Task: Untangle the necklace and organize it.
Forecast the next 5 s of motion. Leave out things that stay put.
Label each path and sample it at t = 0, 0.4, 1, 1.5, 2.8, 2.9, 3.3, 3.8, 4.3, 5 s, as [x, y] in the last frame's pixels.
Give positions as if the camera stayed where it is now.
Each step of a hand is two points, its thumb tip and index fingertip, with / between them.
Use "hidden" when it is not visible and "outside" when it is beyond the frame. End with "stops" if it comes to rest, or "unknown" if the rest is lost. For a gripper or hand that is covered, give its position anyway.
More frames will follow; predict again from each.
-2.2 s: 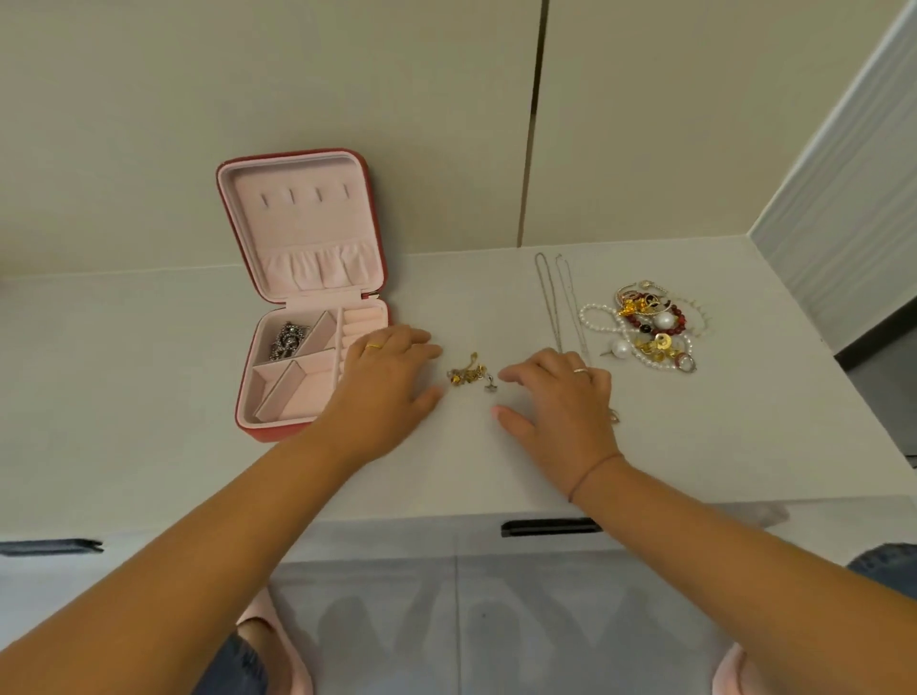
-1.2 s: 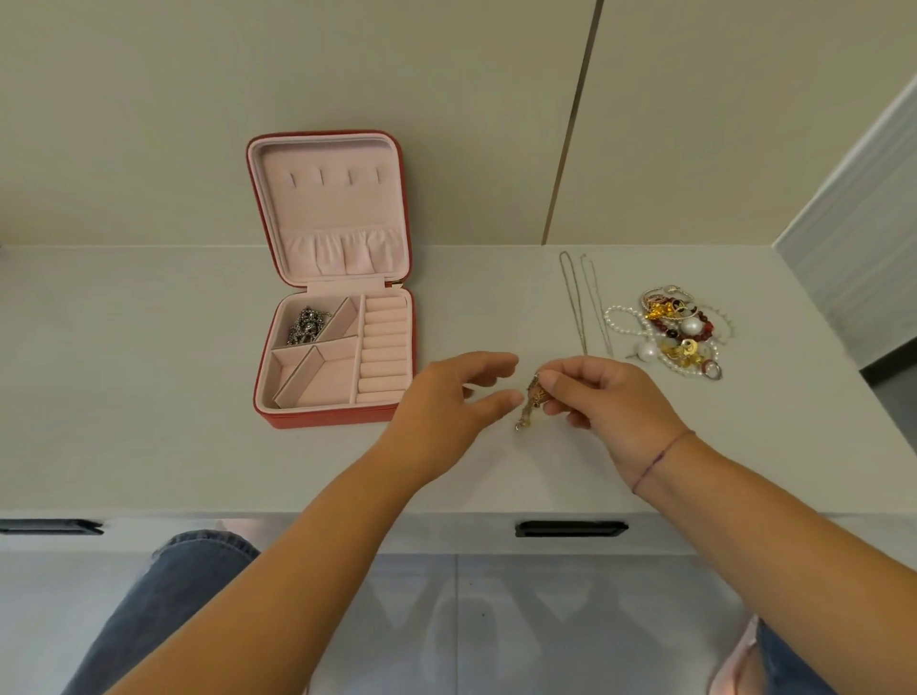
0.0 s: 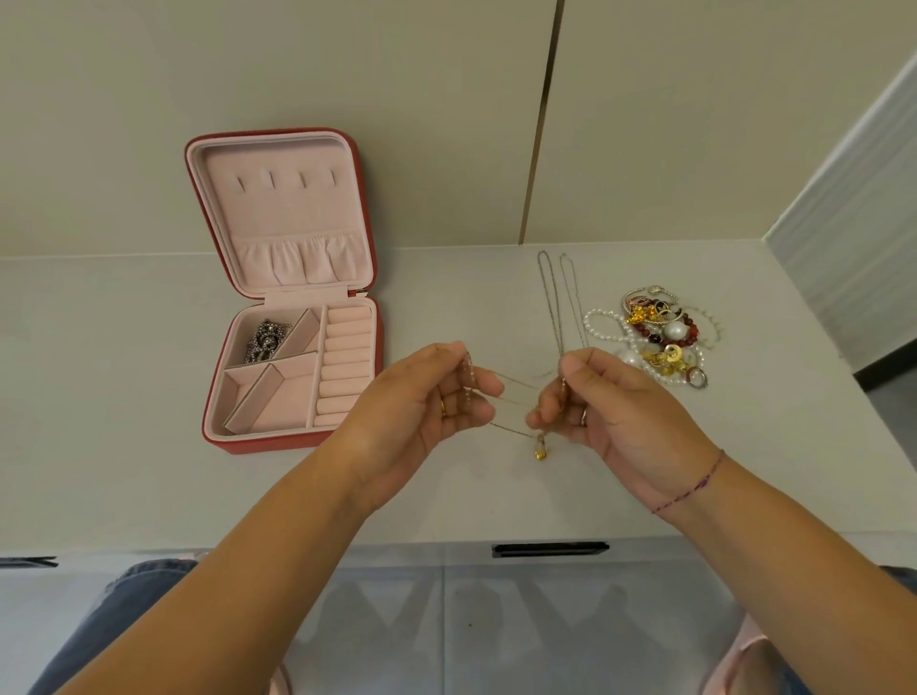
tangled thin gold and silver necklace chains: [524, 407] [525, 404] [522, 417] [499, 382] [500, 420] [500, 420] [498, 399] [511, 412] [528, 399] [521, 407]
left hand: [462, 344]/[473, 364] [442, 348]/[442, 333] [443, 365]/[445, 339] [513, 407]/[493, 397] [492, 378]/[500, 376] [495, 377]/[504, 379] [493, 379]/[507, 378] [506, 384]/[517, 377] [481, 378]/[496, 373] [515, 393]/[512, 415]
right hand: [559, 358]/[555, 379] [549, 367]/[551, 379] [536, 412]/[514, 388] [557, 364]/[498, 348] [496, 435]/[490, 413] [498, 432]/[494, 415] [506, 408]/[506, 403] [514, 396]/[511, 392] [564, 351]/[558, 355] [551, 366]/[546, 366]

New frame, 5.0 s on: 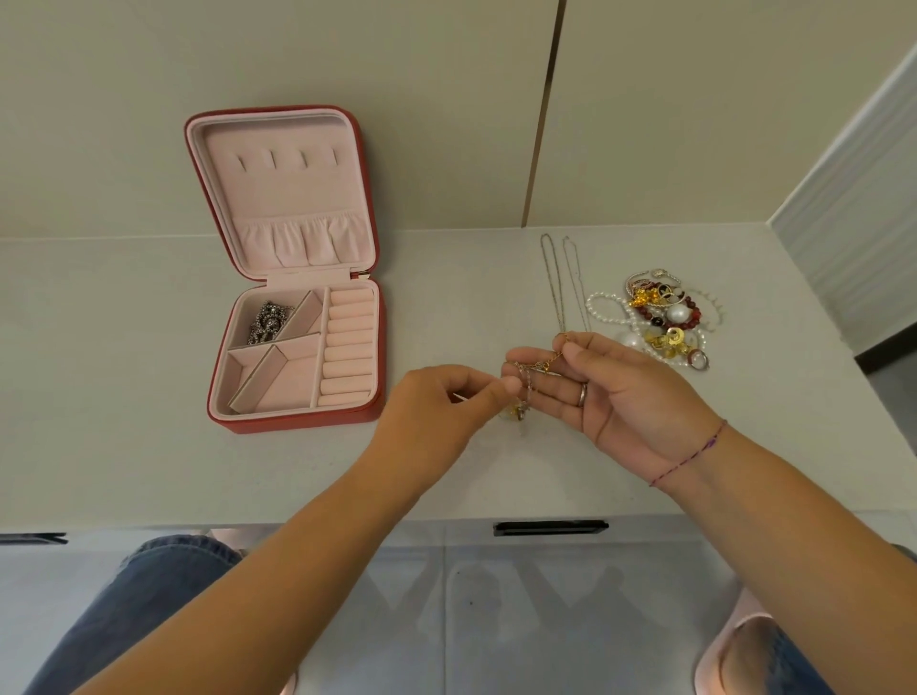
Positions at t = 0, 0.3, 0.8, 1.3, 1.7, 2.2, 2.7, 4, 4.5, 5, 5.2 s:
tangled thin gold and silver necklace chains: [524, 387] [517, 391] [524, 395] [518, 404] [518, 408] [520, 406] [521, 405] [483, 382] [520, 399] stops
left hand: [518, 374]/[515, 396] [520, 386]/[525, 397] [504, 371]/[517, 390] [503, 365]/[516, 382] [487, 352]/[492, 341] [508, 370]/[512, 366] [539, 387]/[539, 387] [475, 344]/[501, 347] [512, 365]/[541, 357] [504, 368]/[514, 377] [514, 380]/[517, 373]
right hand: [554, 347]/[549, 346] [549, 349]/[542, 349] [562, 344]/[554, 344] [551, 357]/[542, 355] [534, 369]/[524, 379] [534, 385]/[526, 363] [534, 388]/[526, 356] [556, 364]/[544, 347] [518, 393]/[518, 391] [546, 365]/[537, 375] [553, 357]/[539, 361]

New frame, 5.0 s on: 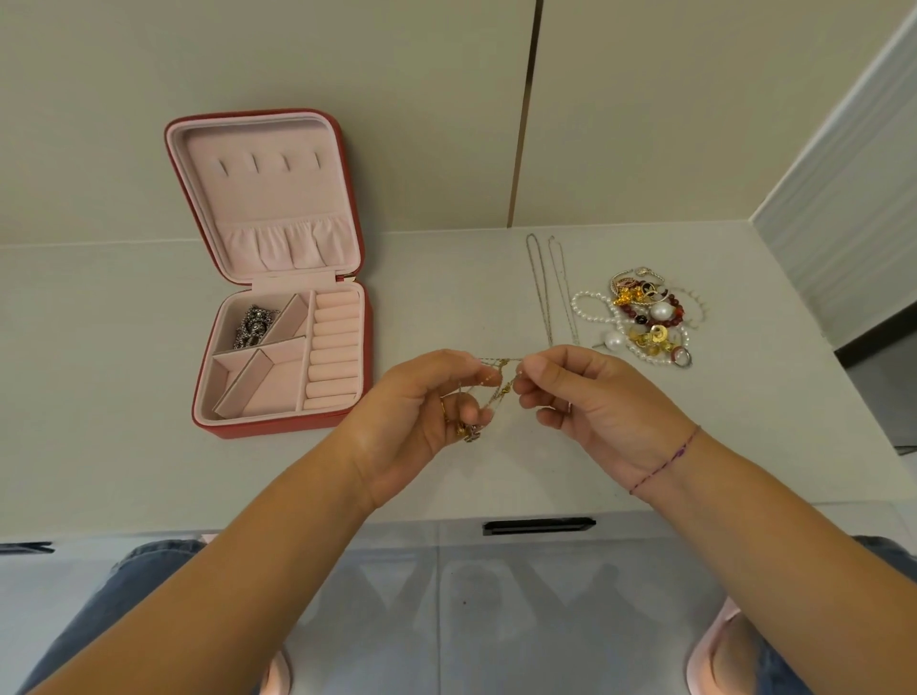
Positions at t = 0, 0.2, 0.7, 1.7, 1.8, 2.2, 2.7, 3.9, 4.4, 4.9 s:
tangled thin gold and silver necklace chains: [496, 391] [500, 392] [496, 399] [494, 392] [491, 389] [474, 377] [475, 372] [492, 373] [485, 401] [499, 407]
left hand: [486, 368]/[495, 377] [497, 380]/[500, 372] [485, 354]/[493, 369] [459, 346]/[477, 373] [455, 346]/[470, 372] [418, 322]/[435, 342] [431, 328]/[447, 354] [474, 365]/[487, 371] [490, 370]/[518, 360] [500, 374]/[531, 366]
right hand: [527, 364]/[519, 374] [534, 356]/[521, 361] [517, 375]/[504, 381] [559, 337]/[555, 343] [569, 329]/[569, 335] [539, 358]/[515, 360] [564, 338]/[555, 336] [614, 300]/[616, 299] [516, 389]/[499, 379] [515, 391]/[501, 393]

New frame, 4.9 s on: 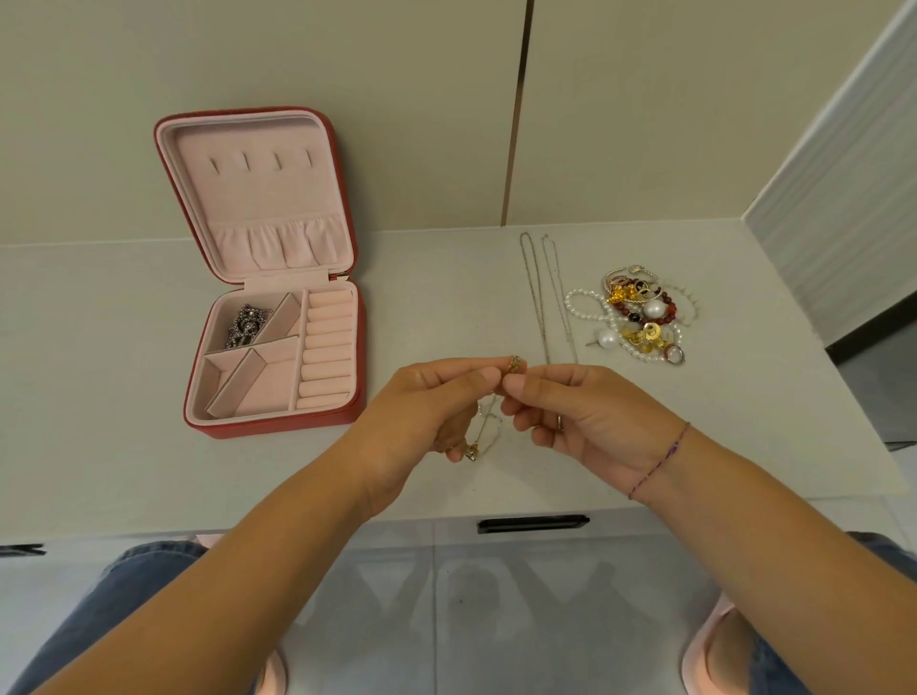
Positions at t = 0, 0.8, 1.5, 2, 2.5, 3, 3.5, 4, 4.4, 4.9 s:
left hand: [493, 373]/[523, 364] [501, 375]/[518, 364] [449, 337]/[469, 360] [459, 337]/[474, 360] [487, 366]/[498, 370] [506, 383]/[509, 389] [477, 368]/[475, 400] [503, 377]/[514, 369] [495, 369]/[503, 379] [463, 355]/[483, 382]
right hand: [507, 389]/[494, 391] [497, 395]/[498, 401] [523, 378]/[537, 378] [521, 378]/[522, 369] [521, 361]/[495, 373] [509, 376]/[509, 394] [517, 357]/[515, 378] [527, 351]/[522, 380] [532, 348]/[526, 373] [551, 329]/[554, 362]

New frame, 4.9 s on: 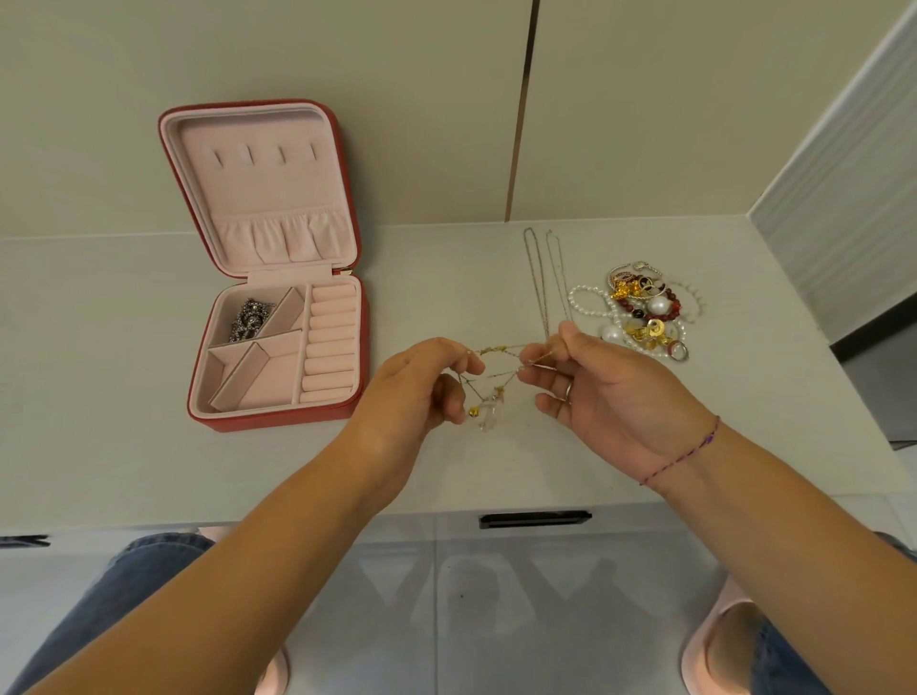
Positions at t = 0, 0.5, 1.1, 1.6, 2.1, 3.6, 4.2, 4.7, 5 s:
tangled thin gold and silver necklace chains: [494, 383] [487, 365] [482, 380] [493, 397] [507, 396] [472, 400] [462, 414] [466, 396] [466, 399]
left hand: [467, 349]/[487, 376] [442, 342]/[436, 355] [440, 334]/[458, 340] [468, 366]/[469, 354] [485, 405]/[494, 388] [458, 326]/[483, 331] [472, 329]/[498, 326] [441, 317]/[458, 314] [438, 311]/[450, 330]
right hand: [555, 324]/[558, 357] [594, 301]/[597, 328] [591, 300]/[584, 307] [589, 313]/[569, 278] [605, 304]/[586, 274] [540, 385]/[511, 367] [487, 441]/[454, 409] [515, 386]/[499, 392] [516, 381]/[504, 385]

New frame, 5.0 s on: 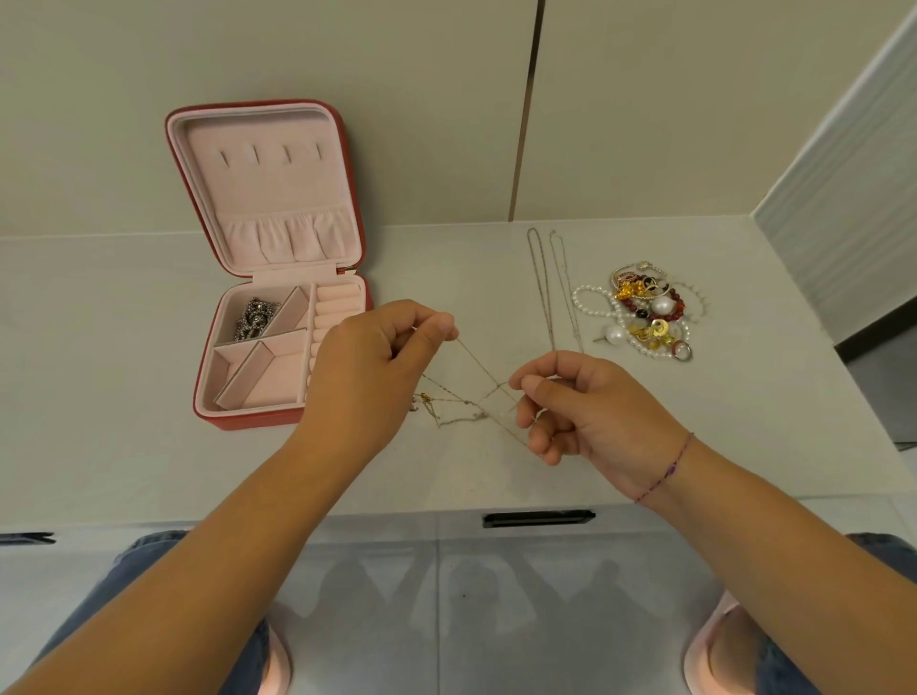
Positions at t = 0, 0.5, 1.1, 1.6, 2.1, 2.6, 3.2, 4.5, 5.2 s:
left hand: [443, 311]/[455, 330] [449, 304]/[465, 333] [454, 307]/[467, 335] [429, 299]/[442, 337] [414, 300]/[429, 334] [423, 292]/[442, 328] [427, 293]/[449, 328] [439, 305]/[455, 342] [423, 303]/[436, 341]
right hand: [520, 381]/[508, 385] [505, 408]/[493, 378] [510, 428]/[480, 374] [539, 381]/[535, 359] [548, 391]/[546, 375] [546, 406]/[526, 370] [516, 420]/[504, 423] [546, 369]/[579, 394] [553, 362]/[572, 386]

